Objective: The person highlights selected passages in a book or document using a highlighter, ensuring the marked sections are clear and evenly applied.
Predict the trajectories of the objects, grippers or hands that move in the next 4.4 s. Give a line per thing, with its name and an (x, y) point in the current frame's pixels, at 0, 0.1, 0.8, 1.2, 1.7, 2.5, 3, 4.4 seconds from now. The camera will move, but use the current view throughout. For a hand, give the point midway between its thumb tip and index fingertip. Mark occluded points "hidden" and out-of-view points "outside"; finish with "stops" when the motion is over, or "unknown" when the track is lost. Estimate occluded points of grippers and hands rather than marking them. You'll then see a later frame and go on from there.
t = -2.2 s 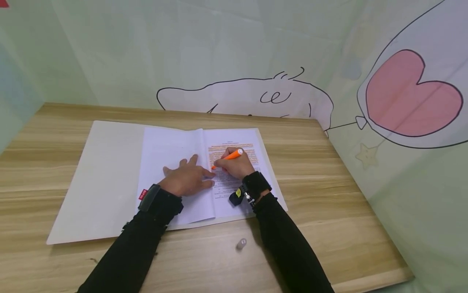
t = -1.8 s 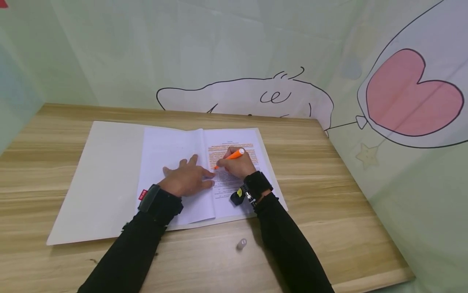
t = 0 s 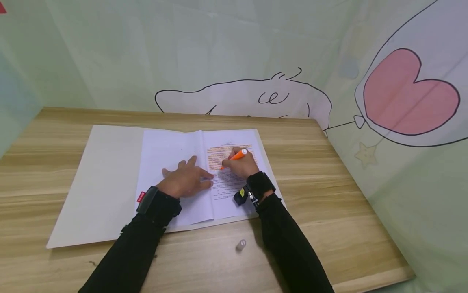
orange highlighter: (235, 158) (236, 158) (239, 157) (241, 157) (242, 157) (246, 156) (249, 156) (258, 155)
right hand: (219, 163) (220, 163) (222, 162) (224, 162) (227, 162) (231, 161) (234, 161) (242, 160)

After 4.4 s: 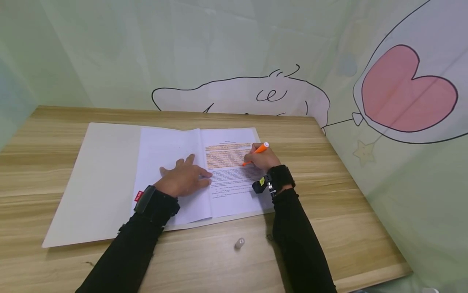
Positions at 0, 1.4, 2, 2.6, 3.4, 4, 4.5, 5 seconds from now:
orange highlighter: (256, 153) (263, 152) (266, 152) (270, 152) (273, 152) (278, 152) (281, 137) (279, 135)
right hand: (240, 158) (246, 158) (248, 158) (252, 158) (254, 158) (259, 155) (259, 135) (257, 133)

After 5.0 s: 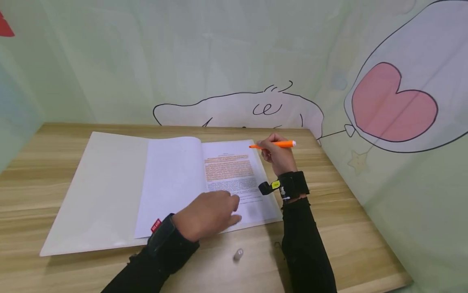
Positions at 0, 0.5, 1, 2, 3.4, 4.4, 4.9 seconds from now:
orange highlighter: (273, 146) (272, 145) (270, 146) (264, 143) (230, 143) (276, 154) (278, 174)
clear highlighter cap: (238, 254) hidden hidden (213, 146) (202, 147) (269, 143) (273, 163)
left hand: (227, 216) (232, 245) (229, 224) (201, 148) (191, 150) (161, 137) (135, 140)
right hand: (253, 144) (251, 143) (249, 145) (240, 144) (225, 142) (263, 155) (267, 171)

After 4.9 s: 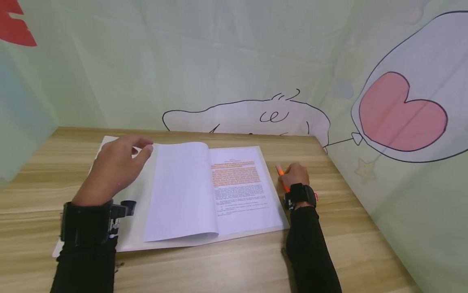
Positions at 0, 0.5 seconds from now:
left hand: (146, 145) (146, 163)
right hand: (273, 177) (239, 160)

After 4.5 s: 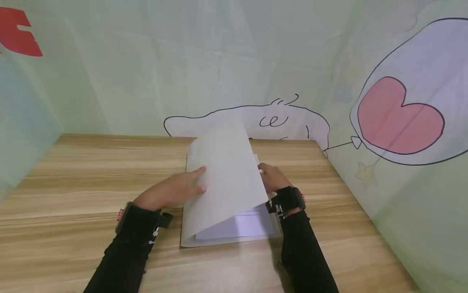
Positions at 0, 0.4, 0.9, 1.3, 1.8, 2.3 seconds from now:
white clip folder: (224, 184) (228, 192) (228, 197) (228, 197) (227, 195) (228, 193)
left hand: (198, 175) (205, 187) (202, 192) (202, 195) (202, 190) (202, 186)
right hand: (247, 171) (262, 168) (258, 168) (257, 169) (255, 168) (254, 165)

